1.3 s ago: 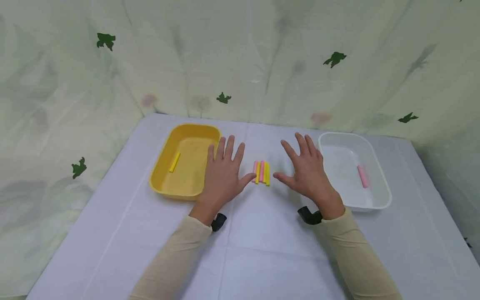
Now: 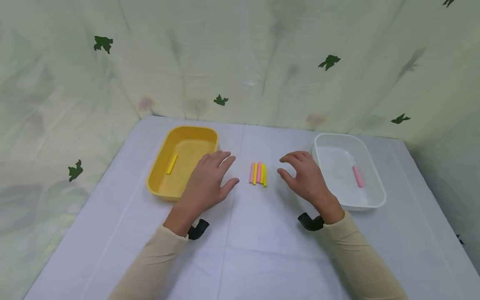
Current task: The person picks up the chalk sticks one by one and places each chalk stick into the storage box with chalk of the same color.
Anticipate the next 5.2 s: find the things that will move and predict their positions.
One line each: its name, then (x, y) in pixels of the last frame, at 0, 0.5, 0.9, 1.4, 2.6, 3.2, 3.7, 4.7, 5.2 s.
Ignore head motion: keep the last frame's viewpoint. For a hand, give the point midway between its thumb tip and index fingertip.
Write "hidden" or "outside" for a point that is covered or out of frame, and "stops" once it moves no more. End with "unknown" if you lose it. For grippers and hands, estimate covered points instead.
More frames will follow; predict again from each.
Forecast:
left hand: (229, 169) (208, 180) (173, 178) (146, 176) (152, 178) stops
right hand: (272, 167) (265, 175) (263, 176) (257, 173) (254, 169) (260, 168) (259, 174) (258, 176) (258, 172)

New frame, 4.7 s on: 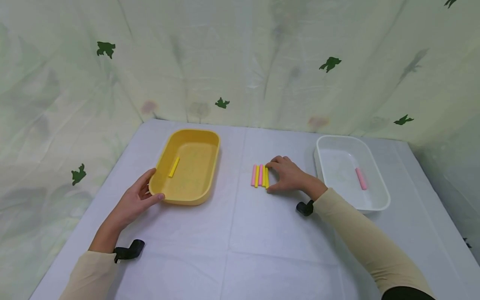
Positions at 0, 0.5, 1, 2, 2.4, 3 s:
yellow chalk stick: (267, 178) (267, 174) (264, 165) (250, 162) (241, 159) (219, 154)
right hand: (259, 178) (259, 174) (256, 166) (242, 163) (233, 159) (211, 154)

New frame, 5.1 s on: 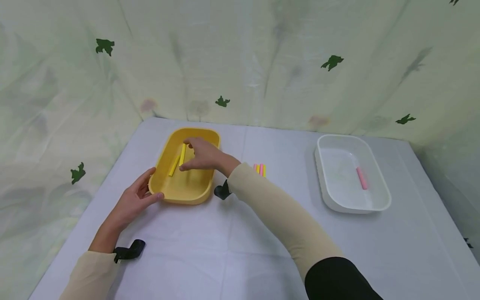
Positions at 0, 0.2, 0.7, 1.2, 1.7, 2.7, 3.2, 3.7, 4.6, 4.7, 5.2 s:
yellow chalk stick: (182, 155) (182, 156) (189, 171) stops
yellow chalk stick: (265, 172) (265, 172) (265, 172) (265, 172) (265, 172) (265, 172) (265, 172) (266, 176) (259, 159) (255, 158) (237, 157)
right hand: (175, 156) (175, 157) (176, 151) (199, 150) (231, 157) (258, 169) (256, 175) (256, 176) (249, 158) (246, 157) (227, 157)

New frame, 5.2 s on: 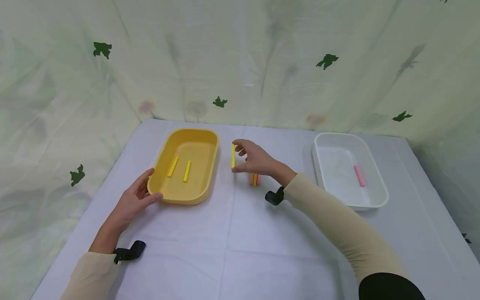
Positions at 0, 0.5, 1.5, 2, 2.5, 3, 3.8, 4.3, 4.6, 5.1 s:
yellow chalk stick: (233, 156) (220, 154) (190, 151) (187, 154) (184, 156) (181, 158) (175, 175) stops
right hand: (225, 156) (212, 154) (182, 151) (179, 156) (177, 158) (173, 160) (182, 157) (232, 164) (251, 167) (249, 173)

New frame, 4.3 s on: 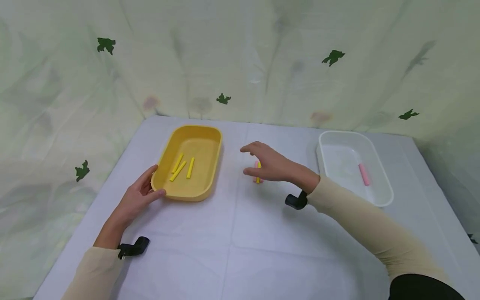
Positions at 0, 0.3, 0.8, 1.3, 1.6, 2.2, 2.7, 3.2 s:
yellow chalk stick: (259, 172) (259, 172) (259, 172) (259, 172) (262, 175) (263, 171) (260, 159) (243, 146)
right hand: (235, 161) (254, 164) (252, 171) (251, 174) (251, 174) (252, 170) (250, 156) (233, 143)

